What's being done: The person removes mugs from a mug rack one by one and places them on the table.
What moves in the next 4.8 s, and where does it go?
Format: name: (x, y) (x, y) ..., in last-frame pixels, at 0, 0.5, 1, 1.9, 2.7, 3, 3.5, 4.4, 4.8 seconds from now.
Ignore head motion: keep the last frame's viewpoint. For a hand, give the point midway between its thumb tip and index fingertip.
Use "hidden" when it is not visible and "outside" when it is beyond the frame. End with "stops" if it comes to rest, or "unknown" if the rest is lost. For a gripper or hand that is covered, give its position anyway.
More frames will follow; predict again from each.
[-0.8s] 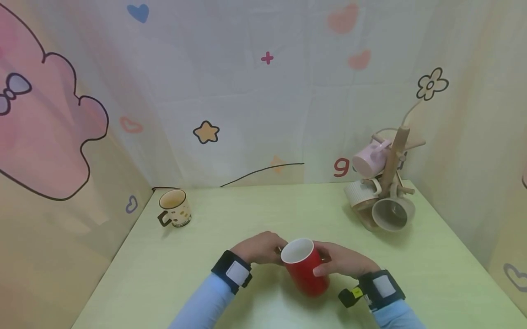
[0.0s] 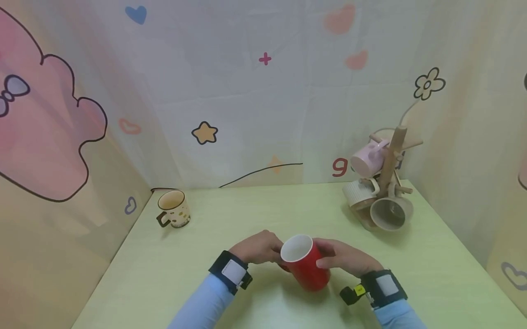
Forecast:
red mug: (305, 262) (295, 247) (282, 237) (227, 206) (201, 207) stops
left hand: (293, 256) (284, 246) (273, 238) (227, 215) (205, 211) (204, 211) (204, 209) (203, 209) (207, 222)
right hand: (309, 246) (316, 235) (322, 249) (320, 246) (321, 246) (322, 248) stops

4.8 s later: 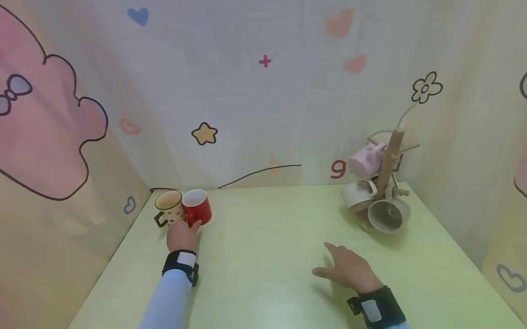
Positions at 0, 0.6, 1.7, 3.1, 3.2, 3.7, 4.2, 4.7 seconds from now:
left hand: (205, 222) (220, 227) (255, 238) (259, 239) stops
right hand: (319, 253) (321, 248) (356, 213) (378, 177) (377, 177) (382, 166) (388, 159) (394, 156)

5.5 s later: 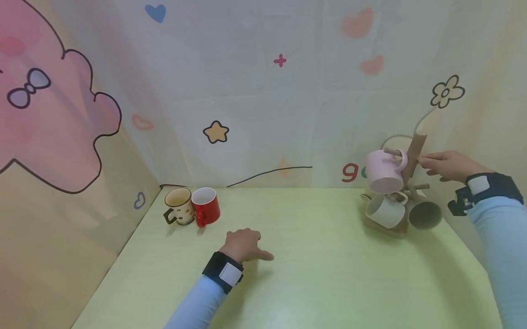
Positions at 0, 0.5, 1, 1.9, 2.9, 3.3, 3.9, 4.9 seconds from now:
pink mug: (385, 171) (385, 171) (385, 171) (376, 172) (376, 172) (379, 173) (382, 176) (394, 181)
right hand: (415, 160) (416, 159) (415, 151) (383, 154) (386, 161) (390, 169) (396, 172) (403, 171)

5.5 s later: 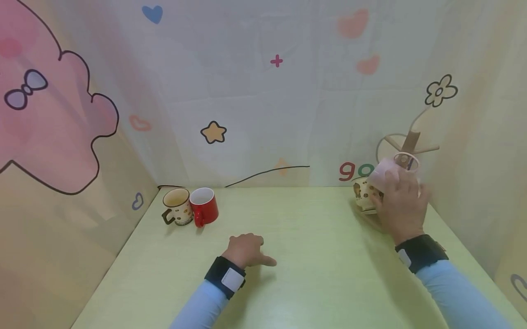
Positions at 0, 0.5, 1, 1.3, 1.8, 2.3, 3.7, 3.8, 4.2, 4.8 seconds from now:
pink mug: (390, 176) (392, 176) (391, 176) (392, 175) (394, 176) (392, 174) (362, 171) (357, 172) (348, 186) (332, 216)
right hand: (377, 183) (378, 182) (378, 179) (378, 178) (380, 178) (377, 180) (360, 178) (357, 179) (348, 188) (335, 212)

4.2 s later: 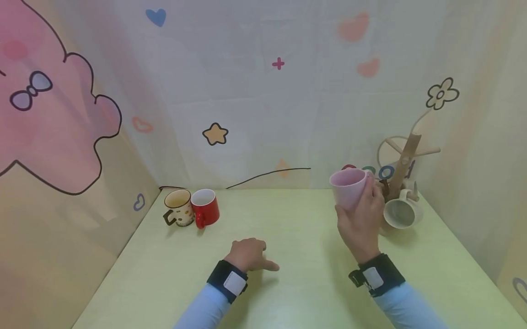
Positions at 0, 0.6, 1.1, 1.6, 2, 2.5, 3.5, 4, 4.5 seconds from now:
pink mug: (349, 188) (333, 218) (311, 235) (300, 257) (299, 266) (303, 268) (300, 261) (296, 253) (290, 247)
left hand: (275, 254) (275, 254) (278, 244) (285, 245) (288, 258) (289, 260) (284, 257) (282, 251) (278, 246)
right hand: (349, 190) (336, 214) (317, 226) (304, 241) (303, 248) (307, 249) (311, 244) (310, 241) (316, 242)

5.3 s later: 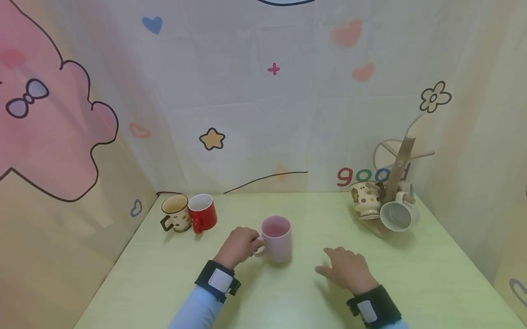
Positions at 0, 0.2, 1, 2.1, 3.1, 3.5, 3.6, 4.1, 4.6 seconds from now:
pink mug: (277, 239) (271, 233) (250, 217) (231, 210) stops
left hand: (267, 240) (264, 235) (248, 222) (232, 214) (231, 215) (231, 215) (231, 215) (232, 215) (231, 220)

